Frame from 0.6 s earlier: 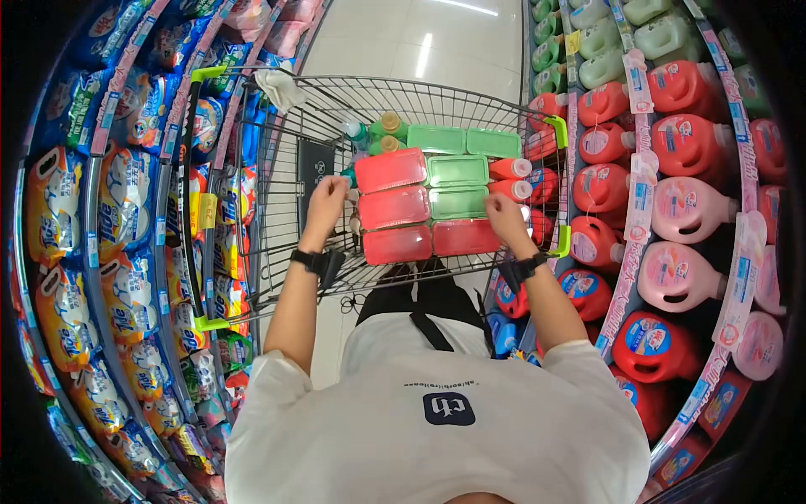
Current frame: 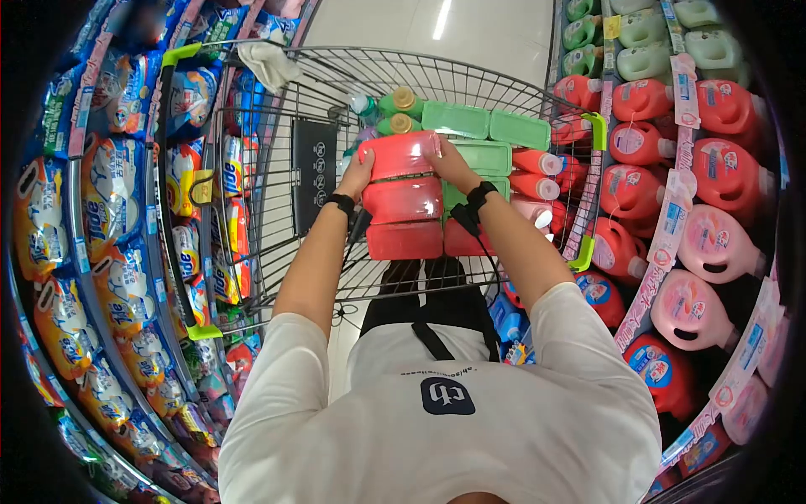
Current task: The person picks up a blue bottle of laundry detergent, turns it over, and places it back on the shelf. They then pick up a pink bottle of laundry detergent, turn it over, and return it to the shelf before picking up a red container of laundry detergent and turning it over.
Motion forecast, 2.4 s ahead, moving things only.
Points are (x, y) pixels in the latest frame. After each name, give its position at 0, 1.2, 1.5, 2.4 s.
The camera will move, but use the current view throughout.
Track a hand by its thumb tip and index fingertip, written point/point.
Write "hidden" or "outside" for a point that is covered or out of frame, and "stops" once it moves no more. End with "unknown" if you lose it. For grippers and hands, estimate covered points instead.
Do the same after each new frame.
red laundry detergent tub: (401, 155) (453, 290) (507, 403) (573, 406)
left hand: (372, 148)/(373, 149) (299, 321)/(309, 171) (385, 368)/(367, 220) (456, 391)/(459, 305)
right hand: (422, 154)/(425, 134) (565, 260)/(580, 139) (632, 349)/(638, 225) (678, 330)/(643, 269)

